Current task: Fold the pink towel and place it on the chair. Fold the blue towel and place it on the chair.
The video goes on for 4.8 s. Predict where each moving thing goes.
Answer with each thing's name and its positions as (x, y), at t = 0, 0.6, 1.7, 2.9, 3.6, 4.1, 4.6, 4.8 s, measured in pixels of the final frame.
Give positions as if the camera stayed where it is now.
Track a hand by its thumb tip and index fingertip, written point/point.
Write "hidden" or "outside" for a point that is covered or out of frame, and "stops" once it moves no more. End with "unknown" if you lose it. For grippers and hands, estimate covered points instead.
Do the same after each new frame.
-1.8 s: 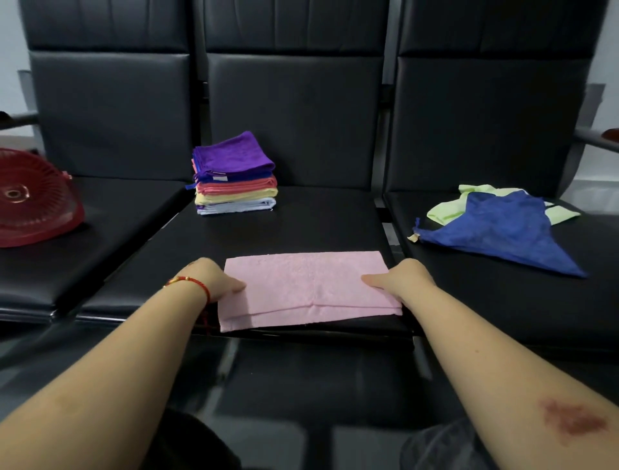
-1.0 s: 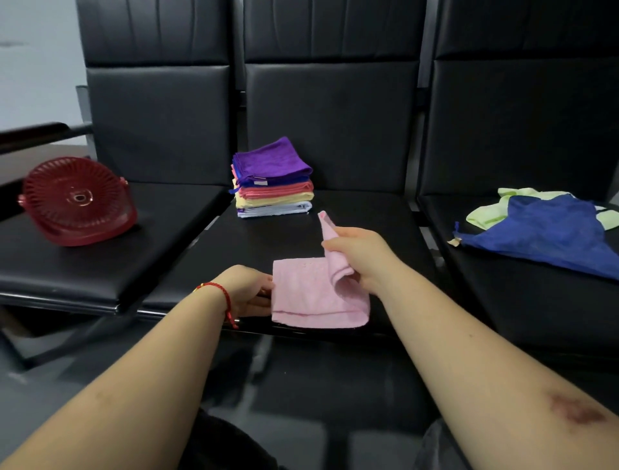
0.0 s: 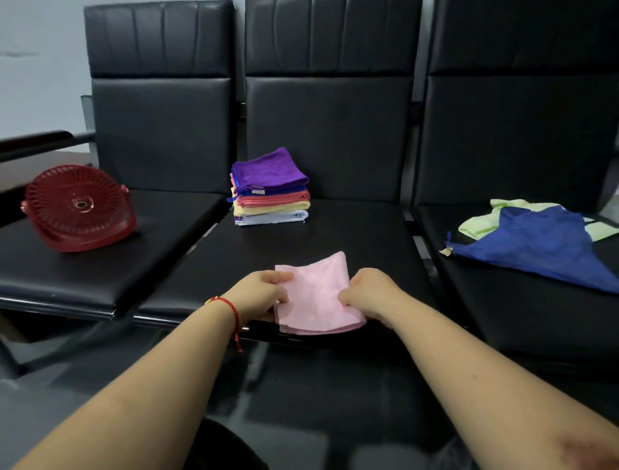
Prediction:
pink towel: (316, 296) (320, 267) (270, 175) (267, 167) stops
blue towel: (537, 244) (537, 244) (537, 244) (537, 244) (509, 262) (359, 273) (334, 269) (335, 271)
left hand: (283, 299)/(296, 276) (290, 266)/(292, 239) (248, 178)/(248, 164) (510, 268)/(492, 252) (455, 274)/(441, 281) (294, 269)/(291, 269) (263, 263)/(266, 257) (250, 264)/(270, 252)
right hand: (348, 298)/(352, 295) (347, 260)/(337, 232) (288, 174)/(285, 154) (518, 266)/(542, 246) (492, 287)/(486, 276) (364, 290)/(381, 298) (392, 266)/(388, 269) (402, 270)/(390, 263)

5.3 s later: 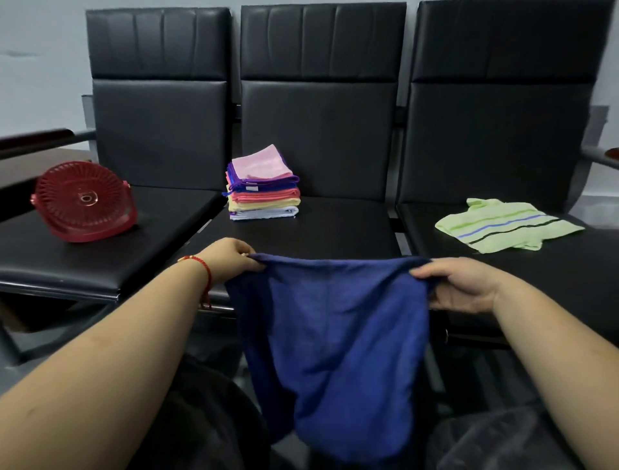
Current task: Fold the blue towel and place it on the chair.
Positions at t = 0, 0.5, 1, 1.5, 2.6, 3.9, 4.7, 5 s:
blue towel: (335, 344) (330, 320) (324, 315) (321, 284) (325, 284) (325, 260) stops
left hand: (264, 267)/(258, 269) (239, 260)/(235, 262) (233, 255)/(238, 264) (240, 223)/(252, 219) (239, 267)/(243, 280) (259, 255)/(240, 225) (239, 259)/(247, 251) (238, 276)/(243, 270)
right hand: (419, 283)/(396, 277) (416, 274)/(422, 285) (411, 260)/(398, 271) (396, 228)/(384, 235) (391, 259)/(389, 265) (386, 260)/(390, 233) (409, 259)/(400, 243) (405, 277)/(406, 266)

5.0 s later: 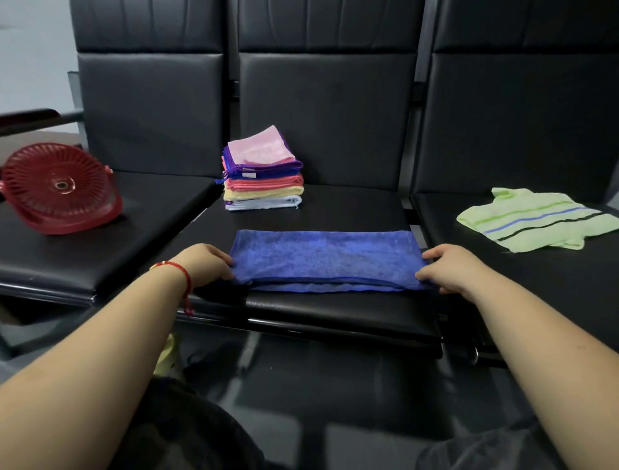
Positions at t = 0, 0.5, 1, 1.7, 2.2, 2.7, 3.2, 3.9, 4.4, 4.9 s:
blue towel: (327, 259) (328, 262) (330, 261) (336, 259) (358, 260) (290, 270) (307, 269) (318, 269) (311, 254) (282, 170)
left hand: (229, 277)/(235, 270) (315, 246)/(312, 230) (290, 250)/(267, 235) (337, 283)/(328, 253) (357, 266)/(352, 247) (243, 255)/(253, 248) (267, 252)/(262, 256) (289, 267)/(274, 249) (285, 263)/(282, 232) (262, 181)/(247, 151)
right hand: (424, 280)/(425, 268) (334, 253)/(323, 250) (370, 254)/(391, 238) (410, 249)/(408, 247) (389, 197)/(396, 206) (284, 222)/(284, 219) (325, 244)/(334, 235) (350, 275)/(355, 270) (351, 263)/(336, 234) (320, 175)/(305, 150)

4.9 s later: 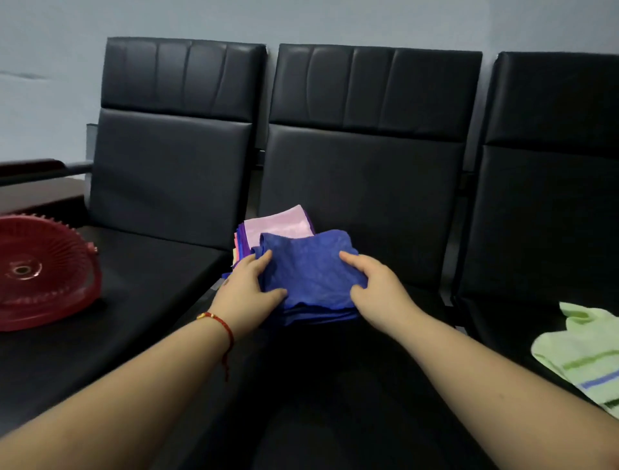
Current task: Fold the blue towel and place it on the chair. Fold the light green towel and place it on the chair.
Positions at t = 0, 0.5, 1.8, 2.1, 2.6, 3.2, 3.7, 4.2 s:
blue towel: (309, 274) (278, 227) hidden hidden (283, 226) stops
light green striped towel: (585, 357) (585, 357) (585, 357) (602, 355) (584, 416) (389, 390) (386, 420) (409, 407)
left hand: (284, 288)/(268, 244) (265, 242)/(253, 229) outside outside/(616, 401) (512, 442)/(505, 424) (285, 441)/(298, 443) (307, 387)/(305, 404) (355, 380)/(374, 400)
right hand: (360, 286)/(341, 250) (315, 236)/(312, 213) outside outside outside/(525, 467) outside/(466, 439) (479, 449)/(494, 451) (531, 398)/(500, 418)

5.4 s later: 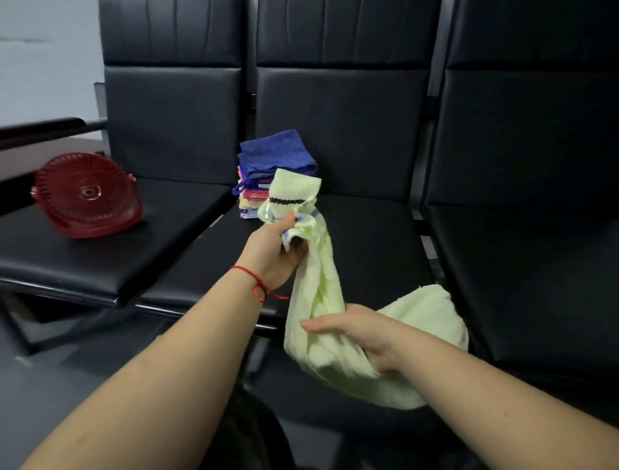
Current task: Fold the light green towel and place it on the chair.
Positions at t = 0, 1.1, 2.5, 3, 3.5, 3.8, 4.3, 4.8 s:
light green striped towel: (327, 310) (340, 339) (363, 335) (367, 315) (365, 312) (352, 344) (342, 311) (338, 289)
left hand: (297, 215)/(306, 213) (356, 272)/(350, 272) (241, 238)/(263, 212) (219, 147)/(231, 140) (221, 166)/(201, 182) (234, 229)/(233, 242) (299, 251)/(271, 222) (299, 223)/(285, 220)
right hand: (300, 331)/(300, 325) (358, 288)/(347, 273) (505, 284)/(478, 263) (547, 206)/(545, 222) (577, 153)/(554, 180) (485, 232)/(477, 253) (375, 258)/(410, 231) (363, 225)/(374, 229)

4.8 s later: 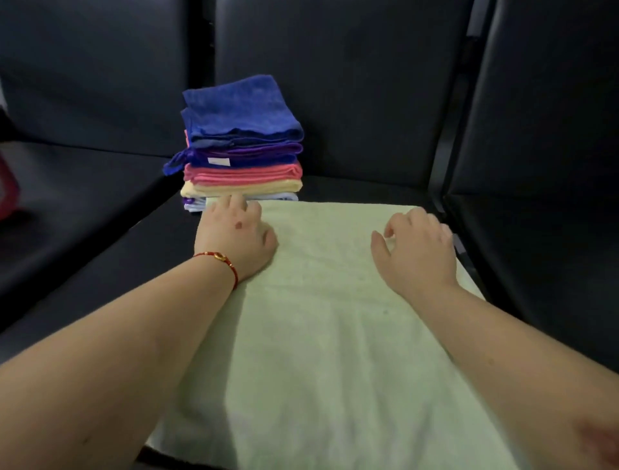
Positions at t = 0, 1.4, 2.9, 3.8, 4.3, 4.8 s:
light green striped towel: (334, 329) (339, 345) (344, 316) (358, 332) hidden (390, 443)
left hand: (273, 222)/(253, 216) (162, 435)/(143, 444) (178, 370)/(175, 385) (79, 359)/(93, 332) unknown
right hand: (375, 229)/(390, 234) (538, 445)/(548, 428) (516, 358)/(507, 347) outside unknown

